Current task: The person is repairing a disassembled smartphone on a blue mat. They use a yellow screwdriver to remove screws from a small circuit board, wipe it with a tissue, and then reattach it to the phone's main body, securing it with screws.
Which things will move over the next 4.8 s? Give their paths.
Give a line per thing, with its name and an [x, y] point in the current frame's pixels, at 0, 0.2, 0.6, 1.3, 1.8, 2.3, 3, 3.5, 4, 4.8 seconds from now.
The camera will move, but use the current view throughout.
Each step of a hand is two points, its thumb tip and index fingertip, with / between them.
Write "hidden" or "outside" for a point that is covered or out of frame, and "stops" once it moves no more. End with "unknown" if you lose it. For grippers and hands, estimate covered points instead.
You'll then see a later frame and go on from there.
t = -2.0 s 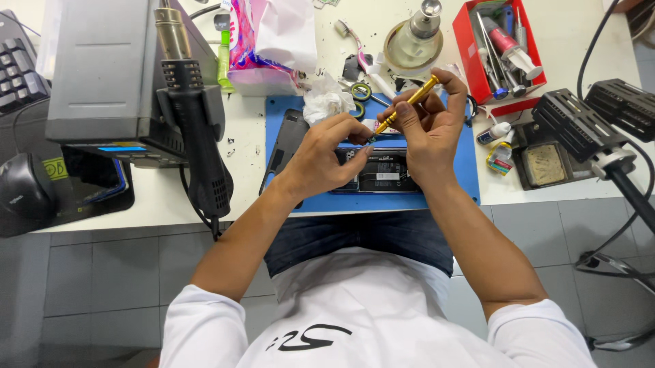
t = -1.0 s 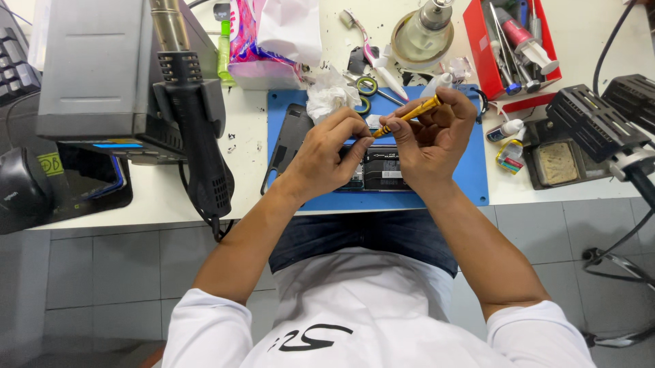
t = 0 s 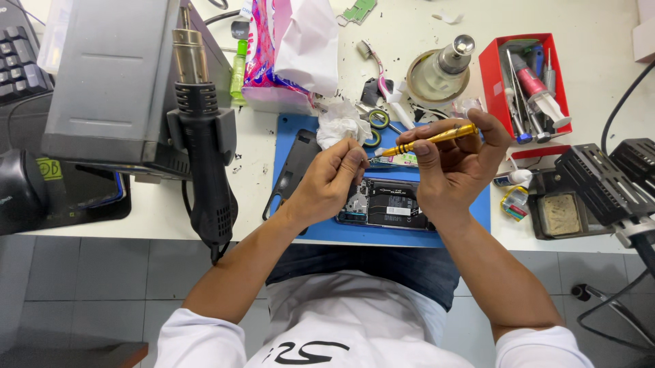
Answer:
yellow precision screwdriver: [424, 142] [422, 144] [425, 152] [399, 173] [396, 177] [393, 179] [372, 183] [372, 182] [376, 181] [378, 186]
left hand: [356, 148]/[369, 168] [356, 149]/[367, 169] [354, 149]/[367, 165] [342, 145]/[356, 160] [345, 145]/[355, 160] [345, 146]/[353, 162] [349, 145]/[355, 161] [350, 147]/[354, 164] stops
right hand: [420, 139]/[477, 113] [420, 142]/[477, 118] [424, 149]/[473, 133] [385, 181]/[402, 147] [383, 183]/[395, 154] [378, 185]/[389, 157] [370, 190]/[358, 169] [365, 195]/[360, 159] [370, 190]/[363, 166] [369, 193]/[366, 167]

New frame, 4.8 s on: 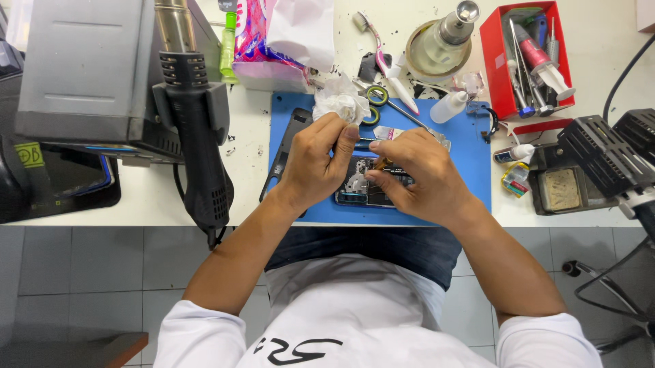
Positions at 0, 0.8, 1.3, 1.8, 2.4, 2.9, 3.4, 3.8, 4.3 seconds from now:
yellow precision screwdriver: [380, 164] [378, 165] [378, 165] [407, 156] [440, 145] [448, 133] [449, 132] [450, 134] [455, 129]
opened black smartphone: [386, 183] [386, 183] [390, 179] [405, 183] [414, 181] stops
left hand: [352, 126]/[354, 144] [355, 132]/[351, 153] [351, 189]/[349, 152] [367, 214]/[375, 161] [381, 169]/[388, 154] [402, 163]/[406, 154] [405, 156]/[407, 149] [401, 151]/[408, 149] [405, 139]/[406, 142]
right hand: [371, 172]/[368, 144] [366, 180]/[366, 140] [376, 171]/[367, 151] [395, 173]/[386, 155] [420, 162]/[461, 104] [433, 143]/[486, 90] [432, 142]/[493, 90] [427, 143]/[490, 97] [424, 136]/[492, 95]

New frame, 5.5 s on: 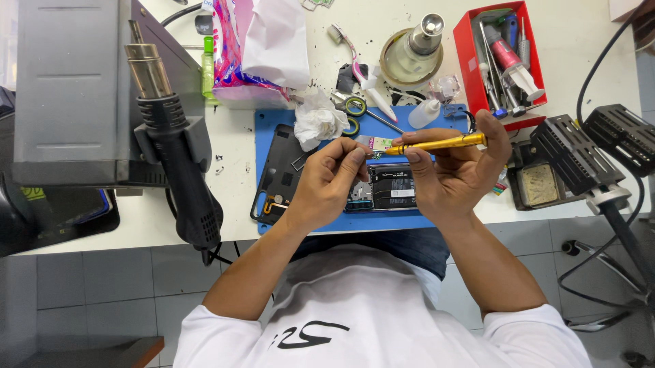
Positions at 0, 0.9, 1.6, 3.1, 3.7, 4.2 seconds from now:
yellow precision screwdriver: [430, 146] [414, 150] [405, 154] [373, 153] [378, 153] [382, 154]
left hand: [360, 148]/[373, 154] [354, 185]/[362, 179] [353, 183]/[365, 173] [349, 186]/[362, 177] [350, 187]/[364, 177] [347, 184]/[363, 171]
right hand: [408, 151]/[484, 114] [395, 158]/[434, 119] [388, 160]/[414, 124] [371, 158]/[354, 133] [369, 159]/[362, 131] [372, 161]/[361, 134]

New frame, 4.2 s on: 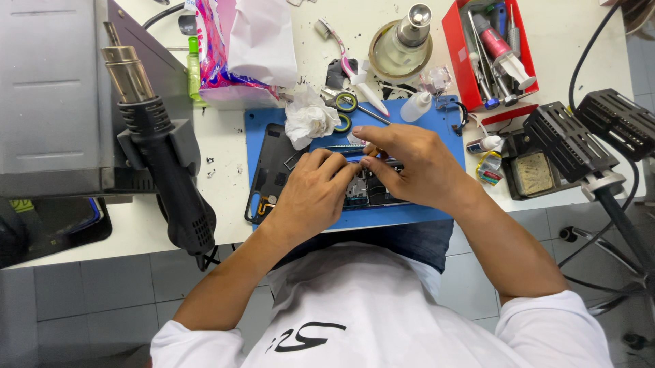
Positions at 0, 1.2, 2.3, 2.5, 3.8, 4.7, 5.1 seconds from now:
yellow precision screwdriver: [375, 151] [375, 153] [408, 135] [421, 124] [423, 126] [417, 134] [414, 135]
left hand: [342, 183]/[357, 169] [347, 176]/[358, 150] [344, 167]/[355, 153] [349, 156]/[359, 141] [347, 147]/[356, 162] [347, 155]/[351, 171] [347, 157]/[349, 171]
right hand: [365, 159]/[352, 133] [359, 163]/[357, 130] [393, 145]/[422, 93] [409, 127]/[447, 78] [416, 126]/[464, 78] [401, 133]/[445, 92] [395, 137]/[443, 94]

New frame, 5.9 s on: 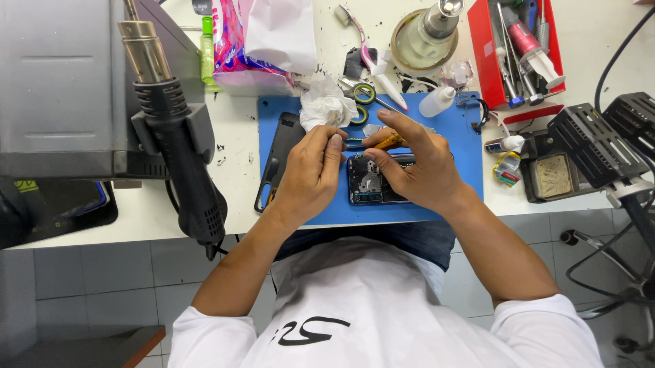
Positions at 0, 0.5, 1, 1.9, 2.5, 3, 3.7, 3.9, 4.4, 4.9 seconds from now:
yellow precision screwdriver: [389, 142] [370, 143] [355, 141] [364, 141] [365, 144] [356, 151] [398, 129] [402, 135] [404, 139] [415, 136]
left hand: [334, 134]/[347, 137] [363, 162]/[364, 139] [352, 158]/[346, 95] [339, 180]/[352, 167] [332, 178]/[350, 168] [335, 176]/[352, 166] [342, 170]/[351, 157] [350, 148]/[356, 138] [357, 147]/[362, 152] [351, 143]/[359, 154]
right hand: [370, 151]/[379, 108] [365, 147]/[348, 122] [357, 148]/[336, 132] [361, 139]/[346, 125] [359, 148]/[344, 125] [358, 153]/[341, 139] [383, 139]/[382, 94] [387, 144]/[390, 100] [390, 146]/[394, 105] [401, 139]/[422, 94]

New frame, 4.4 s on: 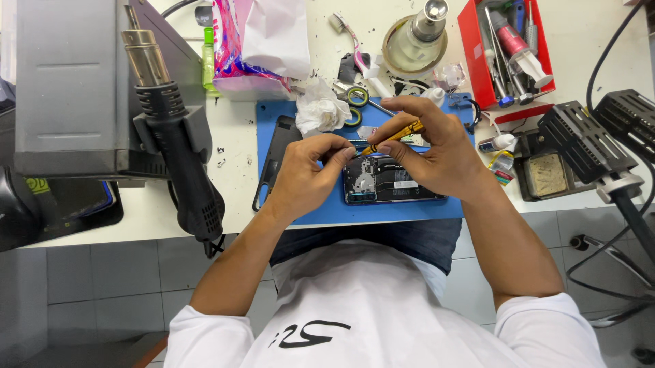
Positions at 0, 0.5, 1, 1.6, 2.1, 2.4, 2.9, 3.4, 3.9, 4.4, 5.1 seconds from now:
yellow precision screwdriver: [394, 137] [404, 133] [404, 137] [405, 137] [414, 134] [402, 139] [395, 143] [375, 142] [375, 145] [372, 146] [377, 149]
left hand: [351, 146]/[356, 151] [345, 142]/[353, 154] [348, 146]/[355, 162] [347, 147]/[354, 162] [340, 140]/[347, 145] [354, 184]/[361, 177] stops
right hand: [381, 144]/[382, 104] [391, 137]/[408, 93] [390, 142]/[407, 97] [393, 142]/[410, 96] [400, 139]/[421, 91] [388, 148]/[387, 101] [379, 151]/[372, 113] [368, 151]/[352, 118] [371, 149]/[360, 126] [370, 151]/[356, 130] [375, 154]/[367, 141]

